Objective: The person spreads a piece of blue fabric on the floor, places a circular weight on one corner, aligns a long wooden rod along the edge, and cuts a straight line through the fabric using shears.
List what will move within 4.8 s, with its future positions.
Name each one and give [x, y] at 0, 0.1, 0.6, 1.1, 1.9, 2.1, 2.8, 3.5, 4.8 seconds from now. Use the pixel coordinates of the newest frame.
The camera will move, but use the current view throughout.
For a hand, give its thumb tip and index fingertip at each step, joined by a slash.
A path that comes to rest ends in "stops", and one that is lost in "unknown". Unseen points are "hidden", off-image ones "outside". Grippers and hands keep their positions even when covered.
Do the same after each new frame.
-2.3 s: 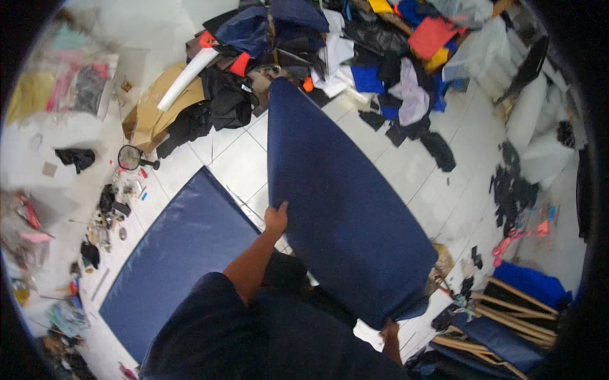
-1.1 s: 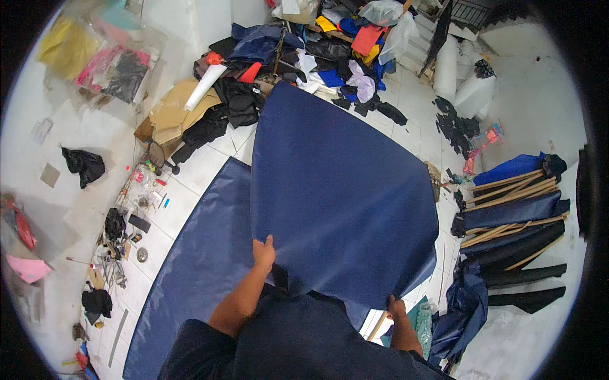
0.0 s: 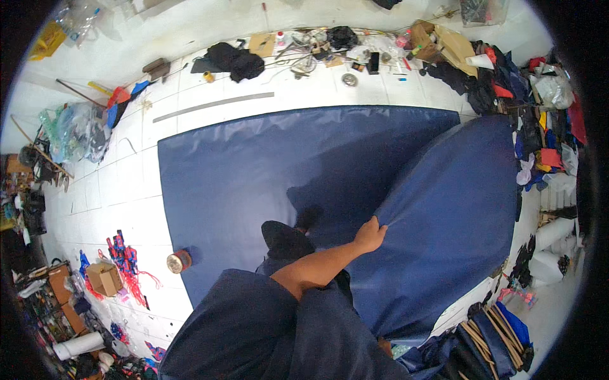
navy blue fabric sheet: [447, 228] [437, 239] [378, 275] [289, 288] [187, 292] [183, 299] [210, 257] [214, 253] [234, 257]
round concrete-filled red can weight: [180, 260] [180, 260] [180, 260] [180, 260] [180, 260] [180, 260] [180, 260] [180, 260] [155, 256]
left hand: [384, 226]/[376, 222] [374, 228]/[366, 223] [279, 231]/[279, 219] [181, 197]/[188, 187] [118, 220]/[121, 210] [103, 218]/[107, 210] [160, 218]/[163, 218] [177, 188]/[181, 186] [179, 201]/[176, 200]
right hand: [386, 328]/[379, 332] [373, 336]/[366, 340] [295, 339]/[289, 339] [210, 328]/[209, 329] [153, 331]/[155, 332] [143, 326]/[145, 326] [190, 311]/[194, 321] [200, 313]/[201, 316] [151, 254]/[157, 257]

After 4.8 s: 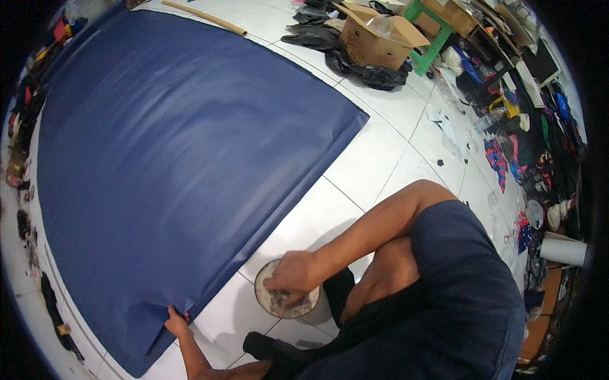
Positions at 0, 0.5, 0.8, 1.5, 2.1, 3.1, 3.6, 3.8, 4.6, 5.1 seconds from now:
navy blue fabric sheet: [176, 147] [183, 140] [191, 136] [186, 140] [141, 229] [98, 252] [99, 226] [107, 194] [179, 143] [187, 138]
left hand: [169, 304]/[178, 312] [170, 314]/[174, 327] [174, 316]/[180, 329] [180, 317]/[181, 323] [150, 339]/[156, 331] [124, 370]/[118, 378] [146, 365]/[144, 379] [156, 342]/[144, 347] [184, 331]/[170, 323] [182, 334]/[168, 326]
right hand: [286, 305]/[281, 284] [303, 138]/[312, 118] [321, 133]/[330, 120] [332, 126]/[344, 114] [277, 225]/[267, 200] [282, 227]/[274, 197] [283, 229]/[272, 202] [283, 226]/[270, 203] [317, 154]/[323, 139] [327, 138]/[337, 124]

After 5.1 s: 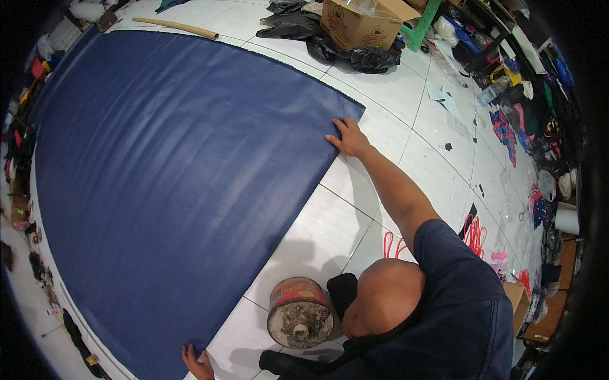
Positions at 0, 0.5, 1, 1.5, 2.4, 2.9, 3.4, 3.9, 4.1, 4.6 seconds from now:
navy blue fabric sheet: [171, 166] [150, 183] [150, 183] [150, 183] [150, 183] [68, 273] [81, 293] [95, 274] [96, 270] [123, 120]
round concrete-filled red can weight: [300, 313] [300, 313] [292, 315] [217, 275] [219, 256] [207, 249] [218, 243] [224, 237] [232, 232] [230, 250]
left hand: [204, 353]/[190, 347] [204, 356]/[190, 350] [206, 348]/[193, 342] [202, 345]/[189, 339] [215, 340]/[203, 335] [160, 377]/outside outside/[151, 379] [138, 349]/[126, 353] [134, 340]/[124, 348] [136, 345]/[125, 345]
right hand: [327, 137]/[336, 119] [275, 221]/[273, 206] [309, 327]/[300, 313] [224, 273]/[223, 260] [226, 256]/[223, 228] [229, 251]/[226, 223] [242, 246]/[240, 214] [246, 241]/[246, 207] [253, 236]/[254, 201] [241, 259]/[244, 232]

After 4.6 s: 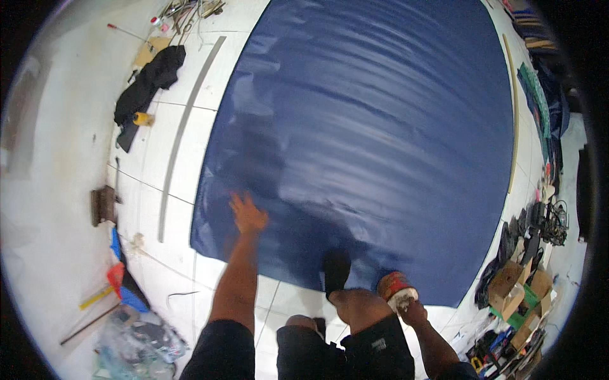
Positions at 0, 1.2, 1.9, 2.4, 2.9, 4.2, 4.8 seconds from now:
round concrete-filled red can weight: [397, 291] hidden hidden hidden [414, 279] stops
left hand: [260, 211]/[245, 192] [82, 143]/[90, 149] [146, 2]/[147, 12] outside unknown
right hand: [400, 309]/[411, 302] [369, 94]/[384, 124] outside/[431, 17] outside outside outside unknown

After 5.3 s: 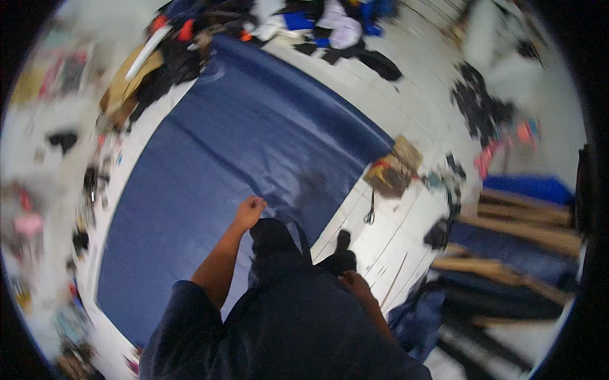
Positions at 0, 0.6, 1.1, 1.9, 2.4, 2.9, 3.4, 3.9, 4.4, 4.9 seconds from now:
navy blue fabric sheet: [219, 176] [219, 176] [219, 176] [271, 246] [256, 264] [242, 261] stops
long tan rod: [269, 329] [269, 329] [269, 329] [269, 329] [269, 329] [269, 329] [269, 328] [242, 296] [243, 275] [229, 221]
left hand: [264, 206]/[260, 207] [359, 318]/[356, 315] [334, 307]/[332, 305] [287, 279]/[273, 279] [274, 283]/[264, 287] [271, 297]/[265, 306] [277, 314]/[281, 317] [257, 277]/[258, 278] [255, 289]/[248, 299] [256, 290]/[248, 300]
right hand: [342, 278]/[346, 275] [386, 269]/[390, 261] [340, 237]/[337, 235] [322, 229]/[312, 221] [324, 233]/[315, 233] [329, 230]/[320, 227] [321, 237]/[314, 239] [288, 265]/[273, 259] [269, 260]/[260, 258] [266, 221]/[263, 213]

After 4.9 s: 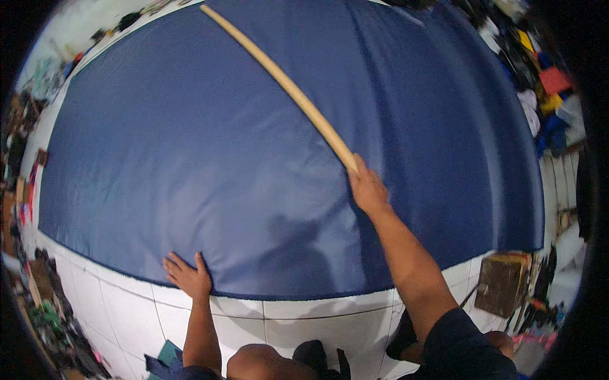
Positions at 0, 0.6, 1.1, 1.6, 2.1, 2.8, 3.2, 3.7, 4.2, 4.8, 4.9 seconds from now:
navy blue fabric sheet: [276, 142] [276, 142] [276, 142] [276, 142] [276, 142] [276, 142] [276, 142] [320, 164] [324, 166] [329, 163] [324, 160]
long tan rod: [303, 102] [410, 132] [252, 234] [256, 321] [251, 330] stops
black-handled shears: [473, 292] [473, 292] [473, 292] [473, 292] [473, 292] [456, 301] [447, 299] [437, 317] [425, 316] [394, 299] [388, 290]
left hand: [197, 255]/[169, 254] [206, 261]/[180, 256] [233, 282]/[208, 274] [209, 303]/[195, 311] [260, 283]/[256, 266] [374, 285]/[381, 266] [378, 285]/[382, 274] [382, 285]/[387, 274] [382, 287]/[387, 278] [376, 292]/[383, 279] [373, 293]/[380, 279]
right hand: [351, 172]/[358, 158] [419, 193]/[425, 182] [340, 264]/[333, 244] [304, 324]/[295, 308] [457, 273]/[462, 268] [434, 315]/[438, 318] [431, 324]/[432, 322] [443, 350]/[448, 336] [435, 359]/[420, 358] [387, 320]/[385, 324] [380, 305]/[378, 309]

